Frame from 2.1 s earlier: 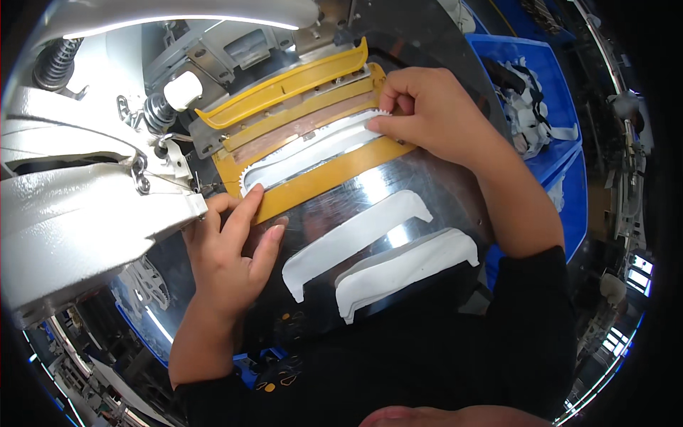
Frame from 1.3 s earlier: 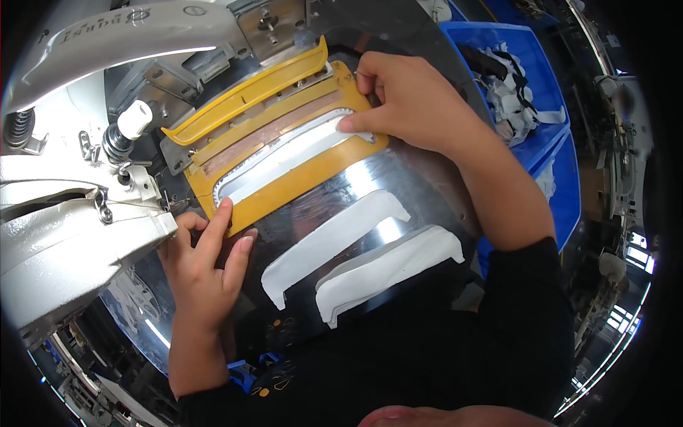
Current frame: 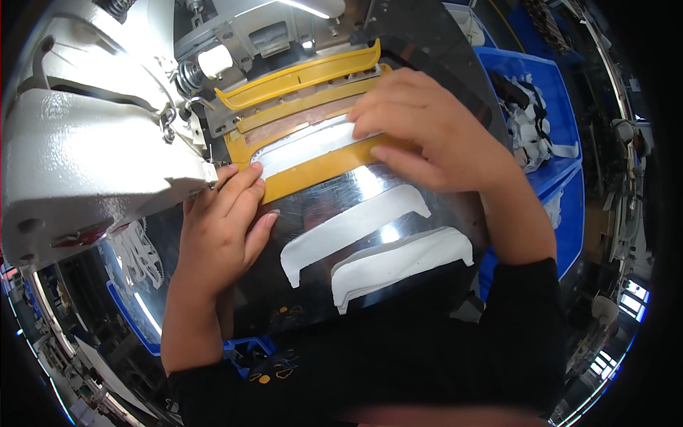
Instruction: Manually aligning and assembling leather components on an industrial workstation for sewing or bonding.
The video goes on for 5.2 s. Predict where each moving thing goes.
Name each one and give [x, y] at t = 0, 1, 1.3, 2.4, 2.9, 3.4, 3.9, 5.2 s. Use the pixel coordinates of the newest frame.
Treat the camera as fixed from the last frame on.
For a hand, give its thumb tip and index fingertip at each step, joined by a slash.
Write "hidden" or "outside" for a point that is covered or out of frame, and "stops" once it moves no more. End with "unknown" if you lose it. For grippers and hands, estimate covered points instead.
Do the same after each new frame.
white curved lining piece: [353, 224] [353, 224] [353, 224] [335, 234] [433, 123] [299, 150] [300, 147] [320, 146]
left hand: [265, 217]/[258, 185] [268, 220]/[260, 186] [272, 222]/[264, 186] [318, 249]/[293, 250] [323, 251]/[294, 234] [279, 225]/[264, 190] [273, 222]/[264, 186] [267, 226]/[248, 189]
right hand: [382, 141]/[370, 119] [352, 167]/[359, 151] [344, 169]/[344, 151] [339, 249]/[334, 225] [435, 130]/[433, 109] [286, 151]/[292, 137] [292, 147]/[305, 126] [388, 132]/[415, 123]

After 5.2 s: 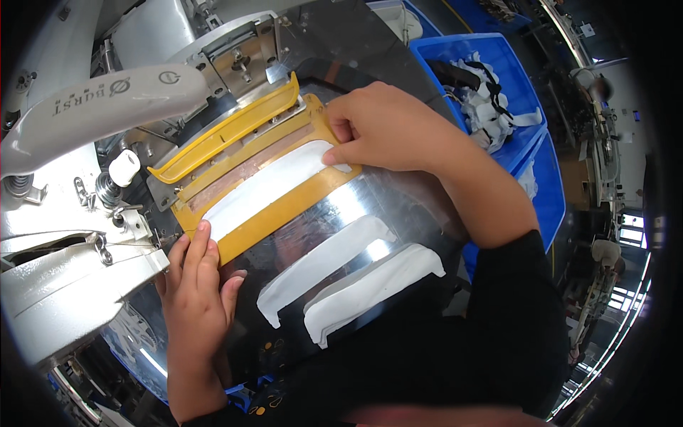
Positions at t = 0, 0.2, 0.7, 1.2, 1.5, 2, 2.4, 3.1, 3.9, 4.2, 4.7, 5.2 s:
black leather piece with brown stripes: [352, 77] [352, 77] [352, 77] [370, 81] [373, 87] [271, 197] [228, 217] [231, 217] [227, 216] [230, 212] [265, 190] [266, 187]
left hand: [237, 277]/[210, 246] [230, 279]/[209, 244] [238, 280]/[208, 248] [240, 282]/[216, 252] [243, 282]/[220, 253] [237, 275]/[219, 257] [234, 274]/[216, 252] [214, 260]/[215, 242] [231, 268]/[220, 250] [238, 270]/[221, 241] [233, 272]/[215, 237] [234, 278]/[209, 245]
right hand: [330, 162]/[357, 144] [350, 164]/[360, 148] [374, 168]/[352, 164] [350, 75]/[356, 56] [355, 66]/[359, 57] [279, 171]/[282, 162] [237, 194]/[240, 180] [234, 191]/[238, 183] [237, 200]/[244, 190] [245, 192]/[254, 174] [324, 156]/[350, 151] [341, 157]/[344, 140]

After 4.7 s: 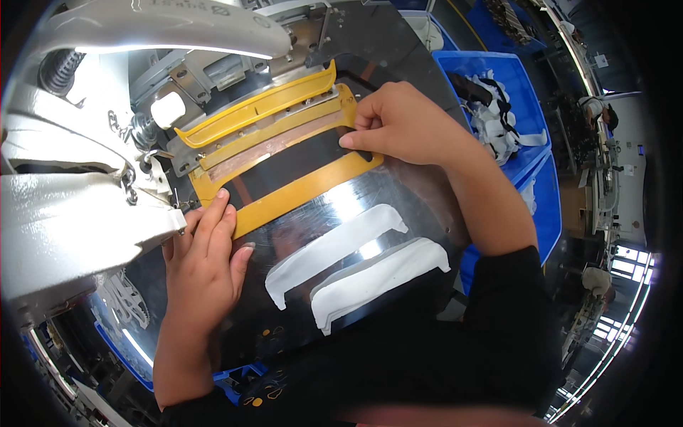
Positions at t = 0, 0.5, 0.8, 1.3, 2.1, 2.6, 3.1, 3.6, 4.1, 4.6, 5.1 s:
yellow hinged sewing template: [286, 157] [286, 157] [286, 157] [286, 157] [282, 168] [238, 190] [224, 201] [222, 201] [234, 189] [266, 166] [255, 136]
left hand: [240, 250]/[227, 212] [240, 256]/[219, 221] [241, 255]/[218, 219] [242, 253]/[216, 220] [249, 261]/[228, 228] [266, 269]/[238, 228] [274, 276]/[244, 221] [272, 273]/[240, 223] [285, 273]/[256, 219] [288, 282]/[264, 224] [280, 275]/[256, 221]
right hand: [346, 144]/[371, 143] [361, 147]/[366, 132] [379, 154]/[352, 139] [385, 161]/[367, 154] [383, 167]/[360, 152] [336, 189]/[311, 179] [314, 199]/[292, 192] [312, 200]/[294, 191] [303, 231]/[296, 208] [329, 196]/[330, 187] [308, 162]/[305, 150]

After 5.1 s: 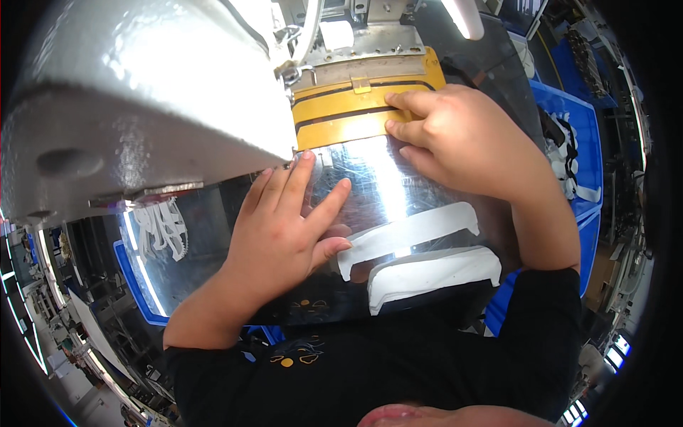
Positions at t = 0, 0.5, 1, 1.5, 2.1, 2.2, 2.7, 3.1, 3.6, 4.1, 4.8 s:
yellow hinged sewing template: [363, 102] [361, 103] [361, 110] [349, 119] [296, 133] [289, 133] [286, 131] [287, 124] [285, 118] [283, 122] [278, 154]
left hand: [345, 244]/[340, 184] [339, 233]/[319, 171] [328, 220]/[293, 161] [328, 220]/[295, 162] [316, 227]/[284, 159] [315, 234]/[283, 159] [309, 237]/[279, 158] [299, 232]/[271, 153] [296, 225]/[267, 155] [293, 236]/[267, 154] [301, 254]/[279, 180]
right hand: [409, 143]/[408, 131] [412, 142]/[404, 128] [409, 149]/[399, 134] [401, 156]/[395, 146] [392, 162]/[371, 148] [387, 164]/[365, 149] [362, 192]/[330, 155] [356, 207]/[321, 168] [350, 190]/[321, 169] [350, 192]/[319, 170] [360, 212]/[332, 189]

